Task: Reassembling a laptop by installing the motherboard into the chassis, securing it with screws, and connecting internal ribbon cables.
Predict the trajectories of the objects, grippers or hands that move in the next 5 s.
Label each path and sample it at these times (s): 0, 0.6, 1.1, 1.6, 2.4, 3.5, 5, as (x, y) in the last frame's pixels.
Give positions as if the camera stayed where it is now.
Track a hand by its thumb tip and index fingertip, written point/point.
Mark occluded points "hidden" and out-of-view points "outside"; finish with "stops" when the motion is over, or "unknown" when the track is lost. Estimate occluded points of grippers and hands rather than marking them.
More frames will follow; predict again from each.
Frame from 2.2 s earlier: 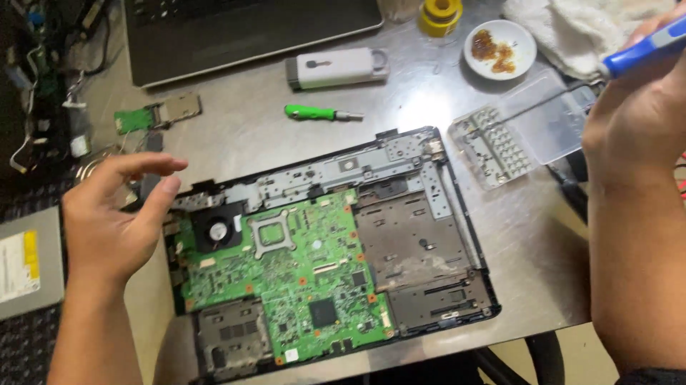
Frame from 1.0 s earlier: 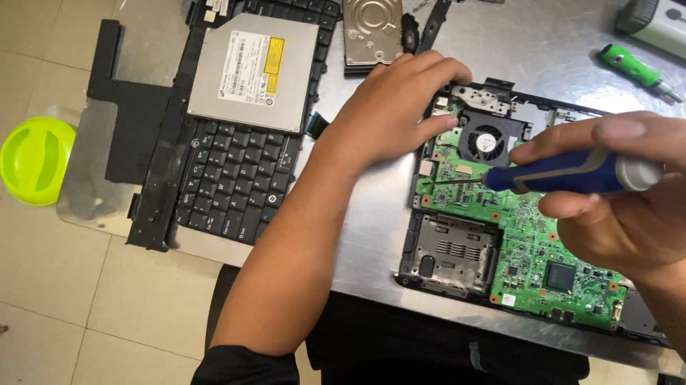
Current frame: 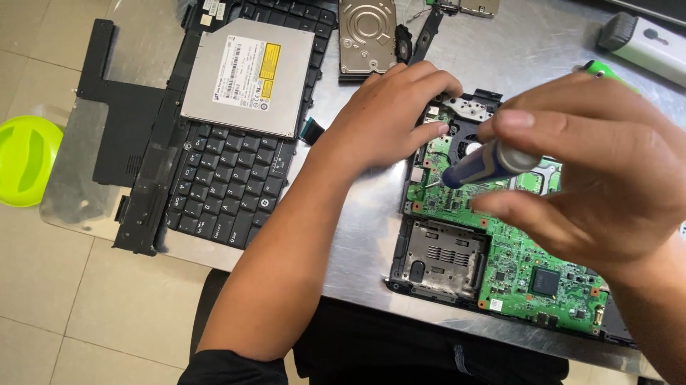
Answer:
blue-handled screwdriver: (472, 171) (488, 157) (489, 158) (482, 161) (478, 166) (485, 159) (482, 158)
left hand: (445, 130)/(456, 98) (431, 120)/(450, 117) (423, 130)/(443, 140) (422, 127)/(458, 120) (423, 132)/(445, 137) stops
right hand: (477, 200)/(513, 119) (500, 175)/(497, 113) (510, 162)/(515, 117) (533, 157)/(497, 120) (482, 187)/(509, 131) (507, 171)/(517, 135) (496, 177)/(500, 124)

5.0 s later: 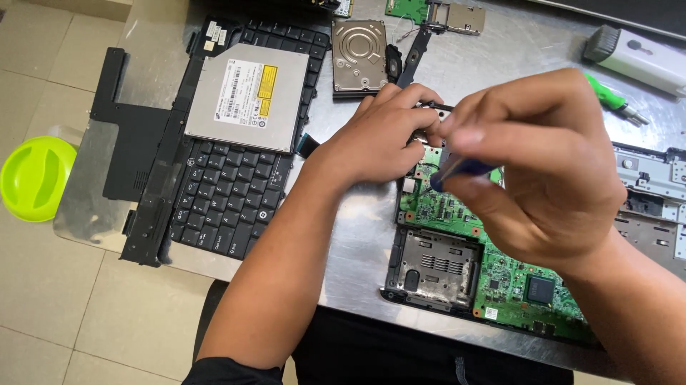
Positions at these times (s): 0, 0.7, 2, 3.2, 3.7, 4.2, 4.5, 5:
blue-handled screwdriver: (450, 172) (464, 165) (471, 166) (655, 111) outside outside outside outside
left hand: (413, 144)/(433, 150) (411, 142)/(433, 148) (412, 145)/(433, 151) (477, 161)/(472, 162) (470, 158)/(467, 154) (480, 118)/(466, 135) (669, 145)/(669, 138) outside
right hand: (464, 189)/(464, 140) (493, 166)/(491, 117) (467, 188)/(514, 126) outside outside unknown

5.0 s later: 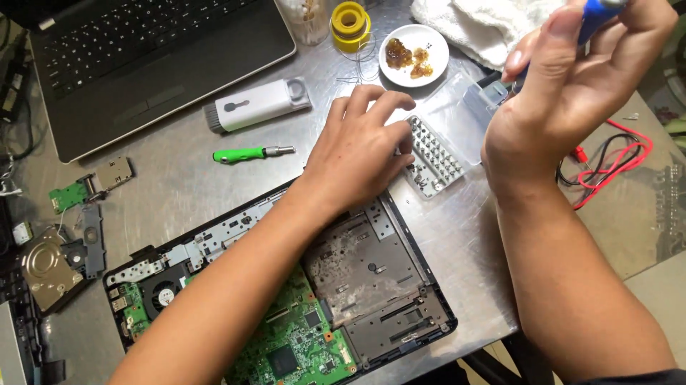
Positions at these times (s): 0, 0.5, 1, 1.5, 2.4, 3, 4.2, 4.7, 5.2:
blue-handled screwdriver: (590, 19) (434, 57) (355, 144) (306, 159) (461, 266) (475, 304) (451, 284) stops
left hand: (410, 166)/(397, 153) (288, 188)/(286, 171) (272, 268)/(274, 235) (272, 271)/(268, 229) (270, 274)/(270, 232) (267, 274)/(267, 236) unknown
right hand: (573, 11)/(592, 10) (442, 49)/(443, 40) (348, 139)/(355, 108) (334, 158)/(330, 130) (476, 246)/(480, 230) (474, 275)/(477, 258) (536, 312)/(542, 304) (551, 340)/(556, 320) (484, 208)/(487, 195)

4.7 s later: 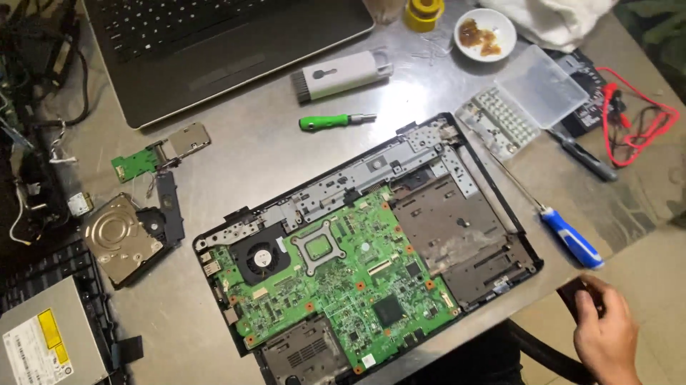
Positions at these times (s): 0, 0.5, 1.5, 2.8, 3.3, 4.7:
right hand: (591, 293)/(590, 277) (593, 152)/(599, 139) (525, 25)/(531, 16) (414, 162)/(400, 131) (415, 163)/(403, 130) (404, 168)/(396, 130)

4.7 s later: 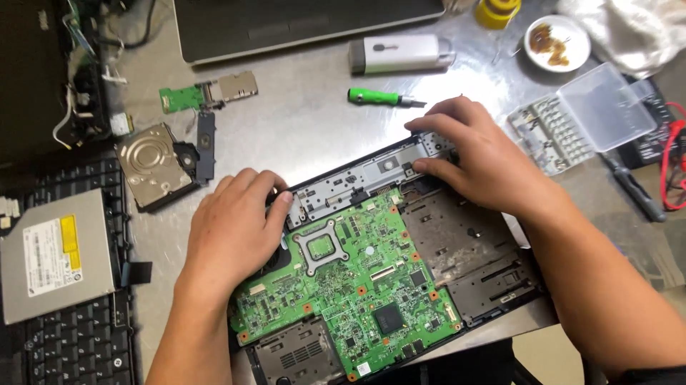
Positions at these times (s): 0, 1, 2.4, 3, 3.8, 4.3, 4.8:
left hand: (287, 198)/(284, 196) (301, 198)/(305, 178) (309, 199)/(310, 174) (308, 199)/(313, 170) (388, 185)/(405, 151) (390, 184)/(418, 148) (390, 185)/(412, 148)
right hand: (416, 169)/(410, 129) (585, 112)/(583, 107) unknown

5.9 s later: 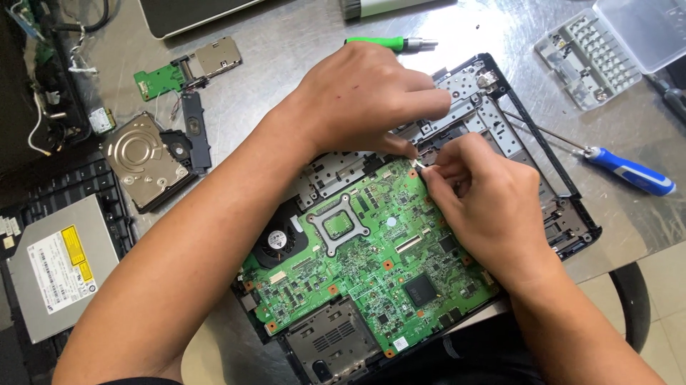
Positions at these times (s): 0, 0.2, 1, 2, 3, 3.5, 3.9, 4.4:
left hand: (405, 155)/(418, 107) (408, 159)/(416, 111) (408, 163)/(413, 112) (410, 161)/(417, 115) (409, 160)/(429, 111) (415, 162)/(431, 111) stops
right hand: (428, 173)/(449, 169) (426, 172)/(439, 174) (433, 182)/(426, 178) (430, 186)/(426, 185) stops

